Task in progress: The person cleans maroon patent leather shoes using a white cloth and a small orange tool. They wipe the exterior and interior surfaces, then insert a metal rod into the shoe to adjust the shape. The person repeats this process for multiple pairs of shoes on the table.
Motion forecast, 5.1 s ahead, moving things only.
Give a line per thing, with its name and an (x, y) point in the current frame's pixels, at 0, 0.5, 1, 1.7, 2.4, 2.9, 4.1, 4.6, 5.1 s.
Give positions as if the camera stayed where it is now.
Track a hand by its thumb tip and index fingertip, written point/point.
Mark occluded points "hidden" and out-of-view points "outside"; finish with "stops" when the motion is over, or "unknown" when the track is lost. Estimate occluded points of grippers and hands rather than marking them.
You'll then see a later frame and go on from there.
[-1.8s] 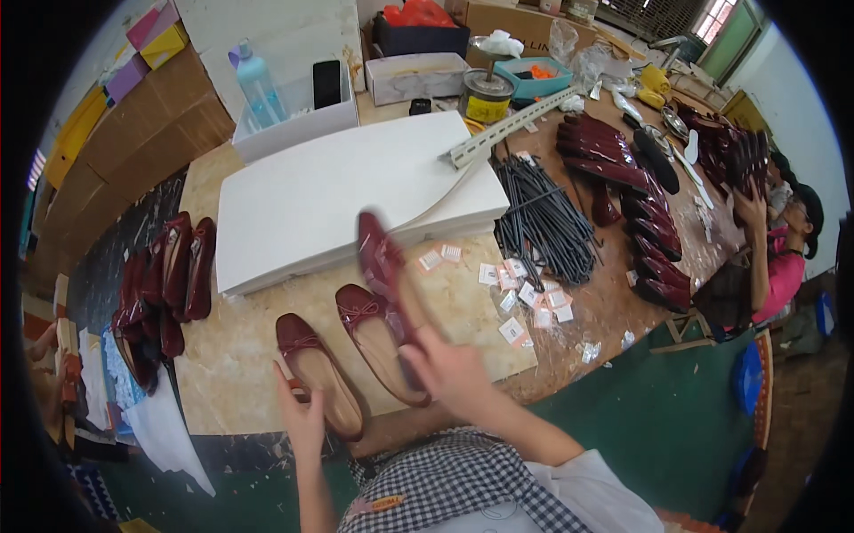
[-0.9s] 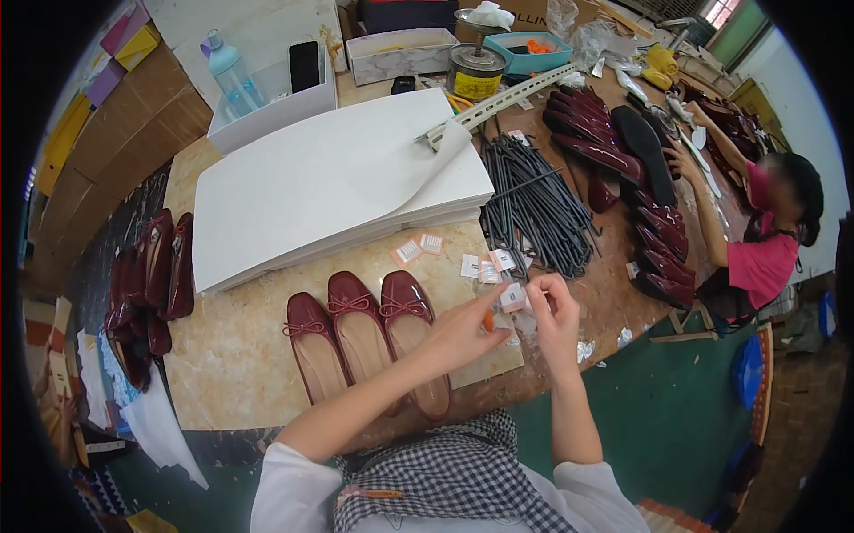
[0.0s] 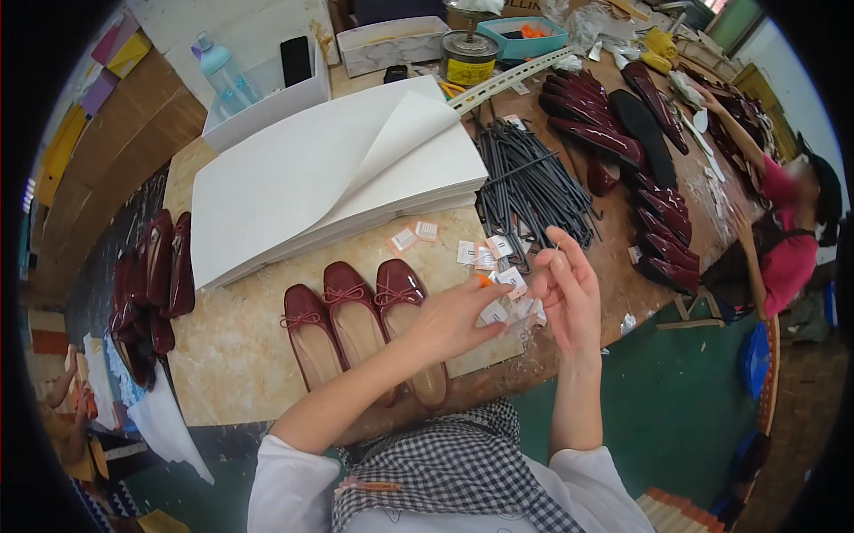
small orange tool: (484, 282) (371, 342) (359, 343) (359, 343) (375, 308) (385, 317) hidden (381, 325) (524, 249)
small white and orange tag: hidden hidden hidden hidden hidden (432, 361) (422, 344) stops
left hand: (498, 328)/(509, 287) (400, 375)/(395, 362) (393, 371)/(389, 346) (393, 371)/(390, 347) (393, 336)/(384, 328) (377, 323)/(387, 337) (399, 336)/(399, 332) (407, 339)/(403, 332) (513, 275)/(526, 270)
right hand: (558, 256)/(548, 228) (422, 327)/(419, 320) (413, 323)/(405, 314) (413, 325)/(400, 314) (408, 328)/(404, 323) (412, 343)/(414, 336) (414, 328)/(413, 325) (427, 336)/(424, 329) (574, 267)/(581, 266)

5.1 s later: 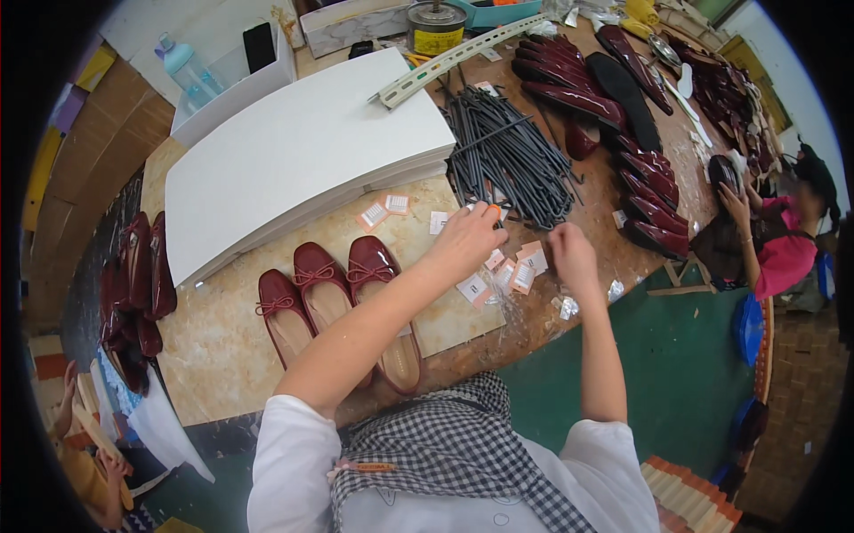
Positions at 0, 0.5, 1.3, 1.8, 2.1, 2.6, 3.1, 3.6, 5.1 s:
maroon patent flat shoe with bow: (326, 300) (326, 300) (326, 300) (326, 300) (326, 300) (326, 300) (325, 323) (328, 323) (334, 320)
small orange tool: (496, 217) hidden hidden (262, 279) (257, 297) (286, 318) stops
left hand: (487, 245)/(501, 239) (489, 247)/(483, 240) (420, 262)/(427, 250) (304, 305)/(297, 300) (300, 311)/(293, 303) (323, 336)/(316, 322) stops
right hand: (552, 232)/(559, 232) (538, 239)/(534, 233) (438, 262)/(443, 259) (333, 309)/(323, 296) (323, 311)/(318, 301) (337, 298)/(335, 294) stops

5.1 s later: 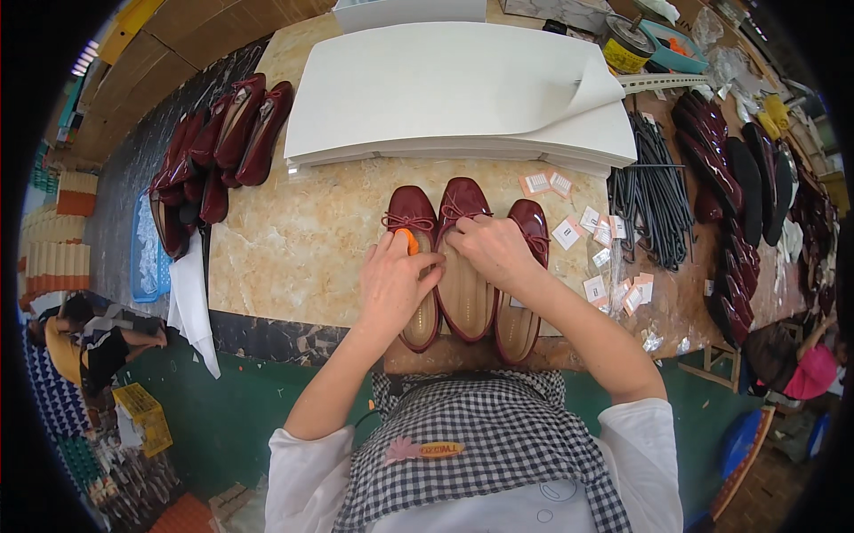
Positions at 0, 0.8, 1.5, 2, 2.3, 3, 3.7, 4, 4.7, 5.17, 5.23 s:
small orange tool: (407, 240) (409, 244) (406, 245) (403, 251) (405, 252) (421, 231) (448, 242) (439, 244) (420, 250) (431, 251) (431, 250)
small white and orange tag: hidden hidden hidden hidden hidden (487, 281) (474, 274) (472, 279) (466, 277) (482, 281) (484, 284)
left hand: (439, 271)/(437, 257) (438, 273)/(439, 257) (432, 271)/(437, 253) (430, 273)/(436, 257) (432, 273)/(438, 258) (442, 263)/(439, 247) (438, 242)/(448, 257) (437, 245)/(444, 240) (438, 249)/(443, 245) stops
right hand: (464, 246)/(461, 242) (461, 245)/(457, 241) (462, 242)/(462, 238) (463, 244)/(461, 237) (466, 246)/(464, 239) (456, 248)/(456, 244) (469, 270)/(460, 262) (460, 265)/(447, 257) (461, 259)/(458, 256) (466, 269)/(461, 258) (468, 271)/(460, 260)

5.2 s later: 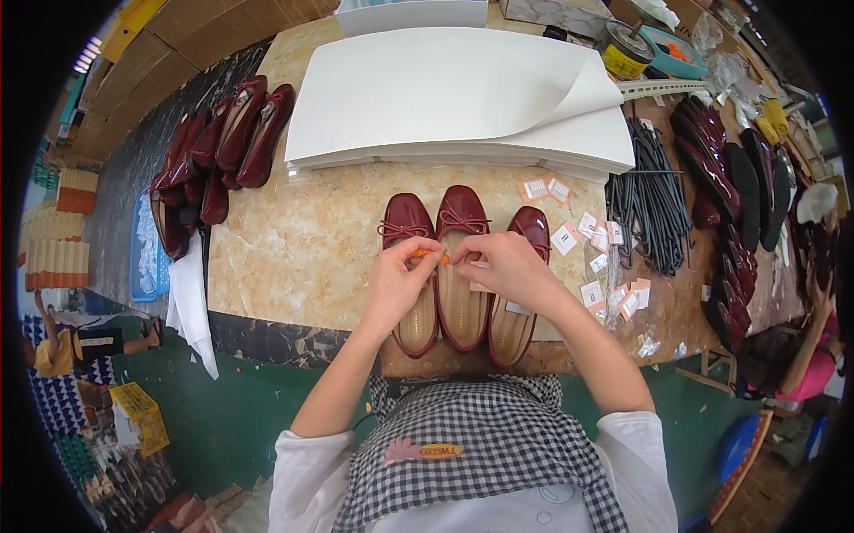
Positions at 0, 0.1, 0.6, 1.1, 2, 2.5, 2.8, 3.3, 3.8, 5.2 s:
small orange tool: (430, 255) (430, 254) (430, 255) (432, 255) hidden hidden (484, 273) (508, 243) (555, 192) (466, 281)
small white and orange tag: (480, 285) (482, 288) (479, 281) (475, 273) (455, 267) (465, 253) (472, 244) stops
small white and orange tag: (564, 239) (564, 239) (564, 239) (564, 239) (564, 239) (564, 239) (564, 239) (564, 239) (564, 238) (517, 299)
left hand: (437, 254)/(440, 250) (437, 254)/(440, 251) (438, 253)/(440, 250) (441, 254)/(442, 248) (441, 256)/(441, 255) (438, 249)/(439, 241) (451, 285)/(457, 231) (499, 244)/(513, 223) (551, 236)/(566, 215) (498, 304)/(505, 295)
right hand: (464, 273)/(460, 262) (467, 275)/(459, 265) (478, 272)/(466, 251) (471, 270)/(463, 257) (458, 251)/(457, 249) (456, 253)/(454, 244) (472, 266)/(442, 248) (655, 290)/(653, 280) (675, 296)/(678, 294) (543, 296)/(543, 293)

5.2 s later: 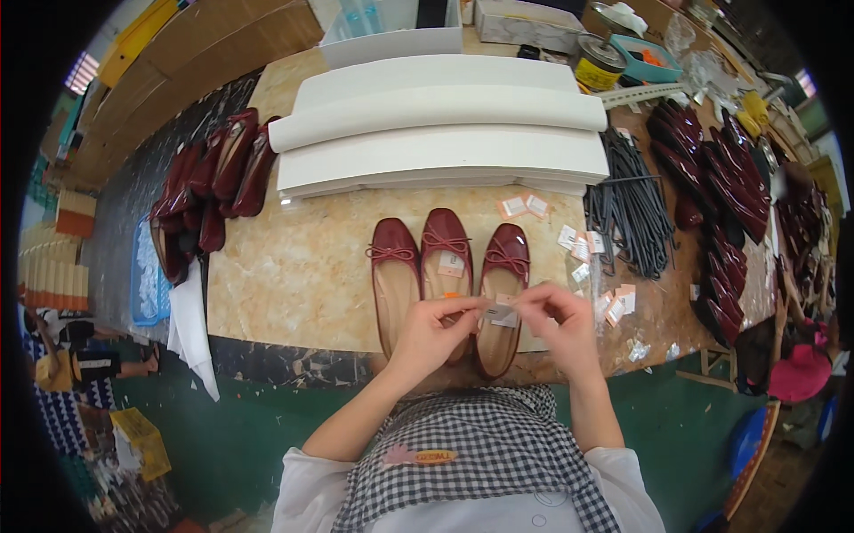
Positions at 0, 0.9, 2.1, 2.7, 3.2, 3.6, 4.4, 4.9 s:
small orange tool: (451, 297) (412, 301) (355, 306) (355, 305) (354, 306) (351, 307) (360, 285) (377, 282)
small white and orange tag: (499, 310) hidden hidden hidden hidden hidden hidden (416, 318)
left hand: (482, 317)/(489, 308) (442, 330)/(440, 322) (385, 318)/(385, 307) (385, 315)/(384, 306) (384, 317)/(384, 307) (383, 317)/(380, 307) (384, 300)/(380, 301) (361, 284)/(375, 291)
right hand: (523, 306)/(523, 303) (460, 332)/(458, 313) (406, 285)/(406, 283) (409, 290)/(405, 287) (409, 291)/(401, 288) (404, 293)/(398, 287) (406, 289)/(395, 284) (408, 306)/(403, 301)

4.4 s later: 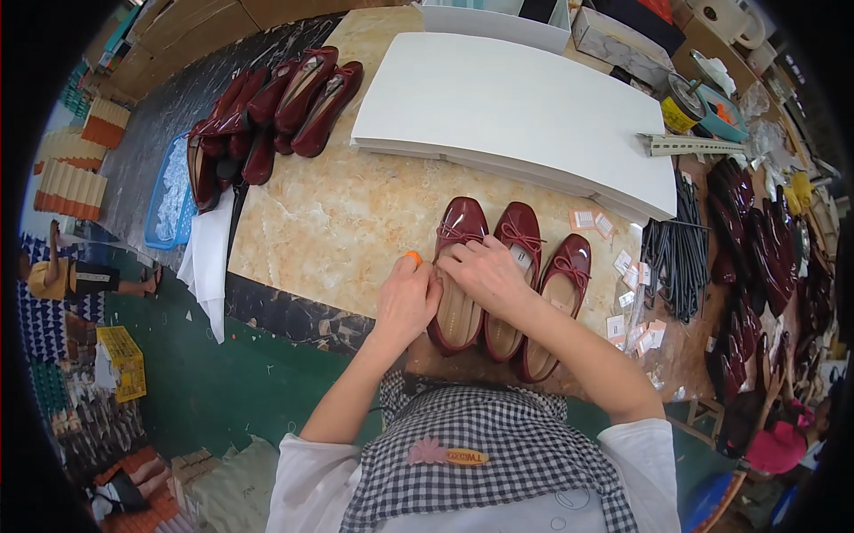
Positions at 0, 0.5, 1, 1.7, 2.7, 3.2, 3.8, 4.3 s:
maroon patent flat shoe with bow: (558, 304) (558, 304) (558, 304) (558, 304) (558, 304) (558, 304) (561, 283) (562, 284)
small orange tool: (414, 257) (435, 258) hidden hidden (515, 84) (541, 234) (562, 171) (573, 132)
small white and orange tag: hidden (469, 304) (466, 281) (465, 289) (474, 272) stops
white tissue paper sheet: (514, 115) (514, 115) (514, 115) (514, 115) (520, 101) (558, 285) (552, 275) (566, 259)
left hand: (435, 278)/(430, 278) (418, 256)/(431, 267) (439, 267)/(441, 262) (442, 269)/(442, 265) (545, 124)/(543, 106) (571, 270)/(569, 247) (568, 366)/(562, 329) (567, 216)/(566, 177)
right hand: (460, 272)/(450, 264) (465, 291)/(459, 284) (458, 267)/(460, 263) (455, 267)/(458, 265) (613, 311)/(632, 281) (589, 321)/(616, 272) (560, 274)/(560, 245) (581, 284)/(593, 258)

